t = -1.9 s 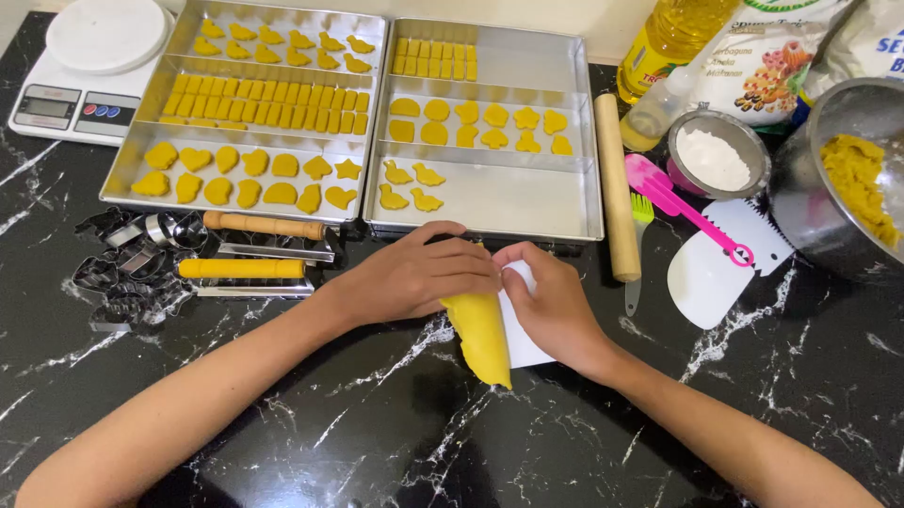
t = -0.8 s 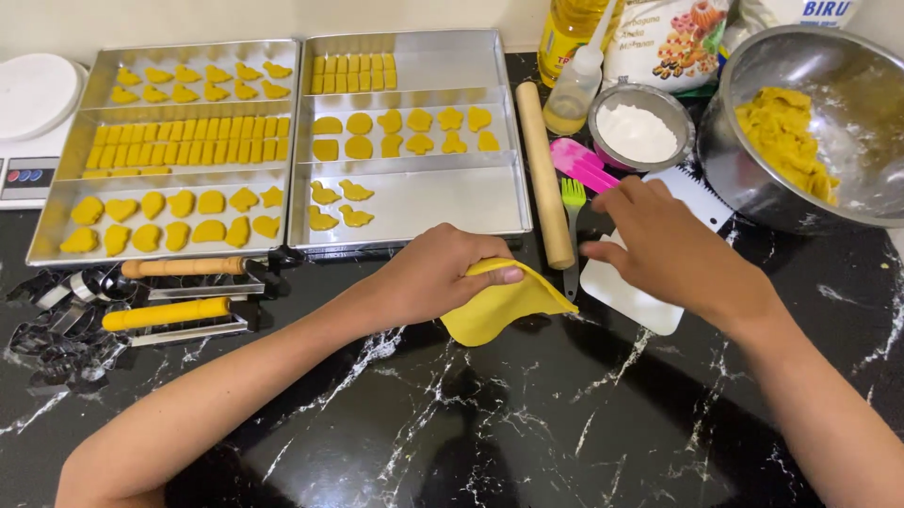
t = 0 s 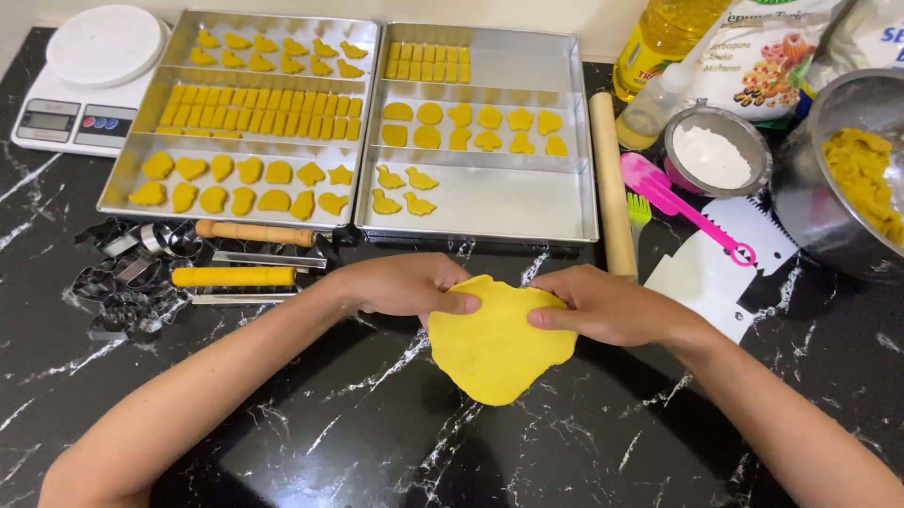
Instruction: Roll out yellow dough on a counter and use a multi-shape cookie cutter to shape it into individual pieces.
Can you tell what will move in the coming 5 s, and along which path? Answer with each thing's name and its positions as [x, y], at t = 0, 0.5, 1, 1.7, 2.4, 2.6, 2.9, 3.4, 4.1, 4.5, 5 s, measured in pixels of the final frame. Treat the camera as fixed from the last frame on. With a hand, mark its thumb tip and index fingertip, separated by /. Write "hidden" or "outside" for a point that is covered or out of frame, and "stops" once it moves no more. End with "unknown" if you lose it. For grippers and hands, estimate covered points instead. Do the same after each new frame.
left hand: [477, 304]/[474, 321] [469, 296]/[470, 304] [523, 369]/[545, 303] [521, 360]/[533, 283] [454, 344]/[434, 266] [471, 347]/[463, 266] [520, 410]/[533, 313] [527, 388]/[540, 296] [535, 369]/[526, 275] [528, 342]/[512, 277] [519, 329]/[491, 279]
right hand: [530, 320]/[523, 319] [534, 303]/[531, 303] [583, 291]/[582, 271] [577, 291]/[569, 274] [481, 370]/[472, 290] [501, 361]/[491, 280] [565, 354]/[544, 287] [600, 260]/[613, 206] [583, 249]/[619, 171] [588, 255]/[623, 173] [617, 227]/[600, 206]

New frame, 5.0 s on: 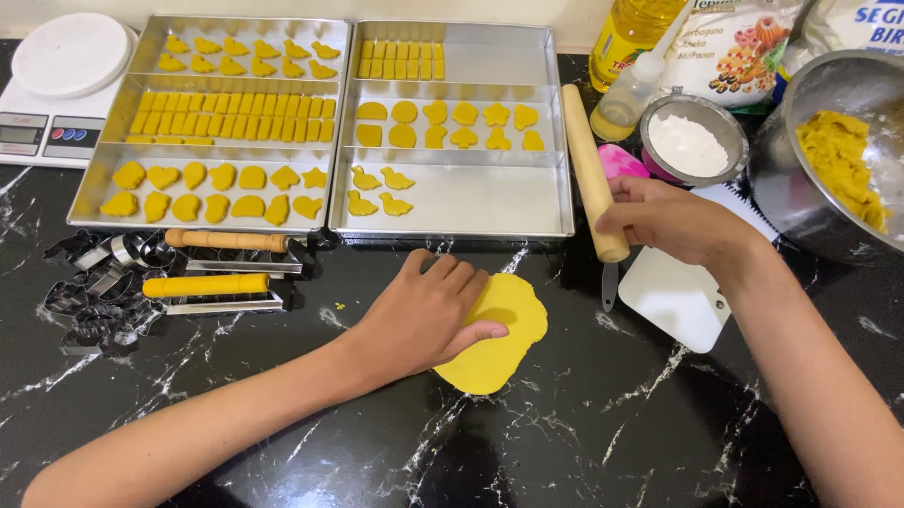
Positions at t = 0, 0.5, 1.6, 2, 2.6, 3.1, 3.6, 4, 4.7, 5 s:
wooden rolling pin: [592, 172] [558, 164] [512, 218] [518, 232] [513, 250] [472, 302] [490, 330] [490, 323] [489, 313] [487, 297]
left hand: [502, 331]/[474, 281] [465, 336]/[455, 287] [449, 382]/[435, 298] [470, 392]/[476, 307] [379, 289]/[389, 271] [372, 259]/[392, 229] [450, 290]/[447, 230] [456, 291]/[446, 221] [443, 280]/[439, 216] [443, 255]/[434, 184]
right hand: [601, 223]/[585, 201] [584, 256]/[573, 216] [566, 285]/[555, 244] [575, 286]/[569, 249] [574, 298]/[570, 264] [550, 331]/[542, 291] [577, 321]/[578, 298] [548, 281]/[561, 228] [540, 267]/[546, 211] [545, 246]/[552, 191]

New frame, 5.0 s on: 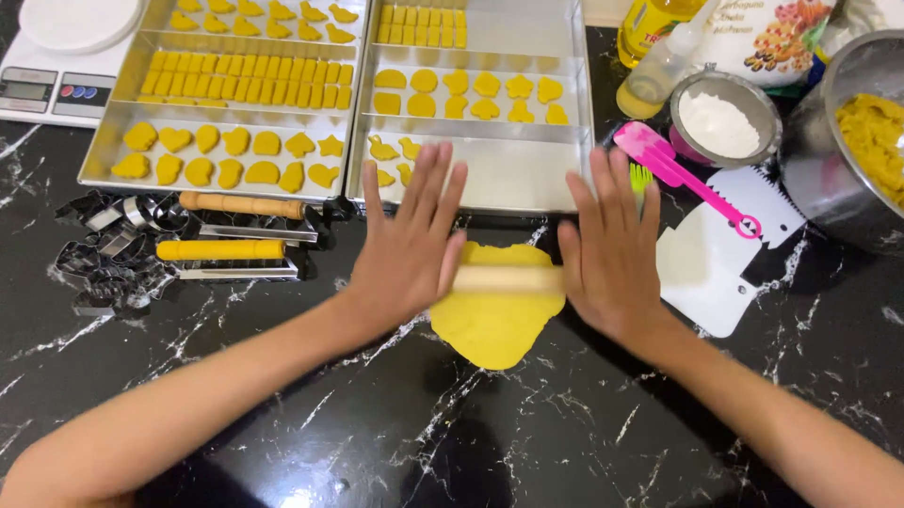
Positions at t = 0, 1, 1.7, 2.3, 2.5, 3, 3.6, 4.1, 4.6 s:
wooden rolling pin: [506, 279] [502, 234] [506, 234] [502, 294] [502, 292] [505, 266] [504, 307] [503, 311] [498, 314]
left hand: [461, 236]/[456, 163] [457, 167]/[438, 97] [466, 198]/[471, 128] [456, 317]/[477, 271] [460, 300]/[480, 258] [464, 218]/[474, 137] [464, 306]/[485, 252] [457, 307]/[482, 263] [457, 306]/[499, 285]
right hand: [564, 231]/[575, 175] [555, 168]/[567, 111] [549, 177]/[558, 117] [550, 307]/[531, 256] [545, 290]/[521, 266] [531, 223]/[530, 157] [540, 294]/[529, 226] [543, 297]/[529, 232] [538, 286]/[517, 211]

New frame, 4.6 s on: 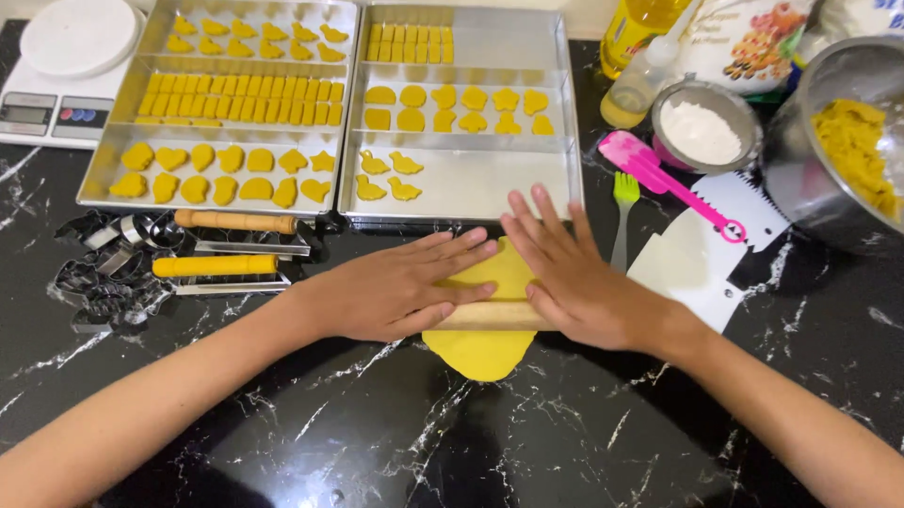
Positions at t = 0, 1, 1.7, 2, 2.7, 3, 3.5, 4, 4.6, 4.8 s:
wooden rolling pin: [492, 316] [493, 330] [493, 338] [492, 373] [495, 340] [486, 338] [490, 300] [491, 289] [492, 304] [491, 277]
left hand: [451, 309]/[492, 287] [456, 309]/[475, 255] [454, 324]/[471, 267] [450, 388]/[479, 334] [455, 304]/[448, 239] [455, 310]/[440, 240] [452, 248]/[421, 172] [457, 247]/[426, 166] [467, 277]/[438, 194] [465, 235]/[435, 156]
right hand: [531, 288]/[508, 215] [524, 294]/[518, 231] [528, 304]/[520, 239] [532, 372]/[512, 307] [525, 299]/[522, 236] [512, 319]/[515, 253] [520, 242]/[533, 177] [518, 235]/[516, 170] [524, 270]/[532, 216] [525, 224]/[536, 173]

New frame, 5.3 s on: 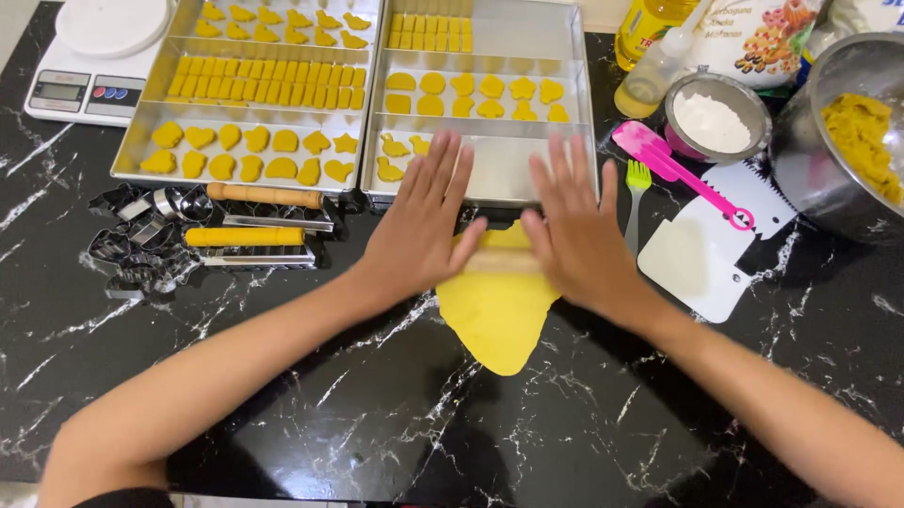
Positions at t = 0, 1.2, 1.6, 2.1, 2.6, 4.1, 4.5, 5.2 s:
wooden rolling pin: [503, 261] [505, 272] [505, 242] [503, 237] [502, 311] [502, 290] [510, 282] [633, 146]
left hand: [482, 223]/[462, 146] [474, 267]/[473, 207] [472, 211]/[474, 145] [467, 207]/[471, 144] [433, 336]/[470, 285] [438, 304]/[480, 261] [447, 305]/[498, 258] [547, 324]/[555, 244]
right hand: [527, 218]/[540, 156] [541, 259]/[547, 193] [537, 204]/[549, 138] [534, 206]/[541, 141] [548, 340]/[521, 295] [530, 313]/[511, 265] [531, 305]/[521, 264] [631, 144]/[647, 127]

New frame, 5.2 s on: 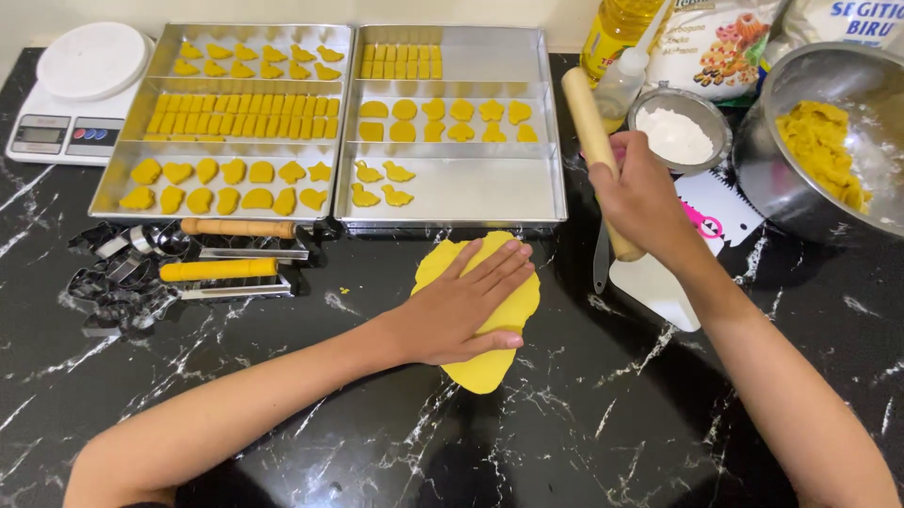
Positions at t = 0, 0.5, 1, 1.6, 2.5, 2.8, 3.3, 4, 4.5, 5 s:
white squarish plastic dough scraper: [658, 284] [658, 284] [658, 284] [658, 284] [658, 284] [664, 286] [661, 258] [575, 290] [577, 284] [555, 291]
wooden rolling pin: [602, 164] [582, 177] stops
left hand: [521, 345]/[526, 264] [522, 354]/[525, 261] [531, 368]/[535, 287] [528, 362]/[544, 295] [525, 348]/[541, 284] [526, 349]/[540, 279] [525, 346]/[532, 274] [509, 315]/[531, 285] [504, 316]/[531, 298] [508, 320]/[527, 299]
right hand: [598, 163]/[613, 145] [577, 182]/[594, 150] [576, 182]/[589, 152] [603, 206]/[615, 196] [629, 296]/[637, 241] [629, 294]/[638, 237] [644, 232]/[640, 183] [563, 255]/[559, 238] [569, 243]/[570, 226] [547, 254]/[549, 235]

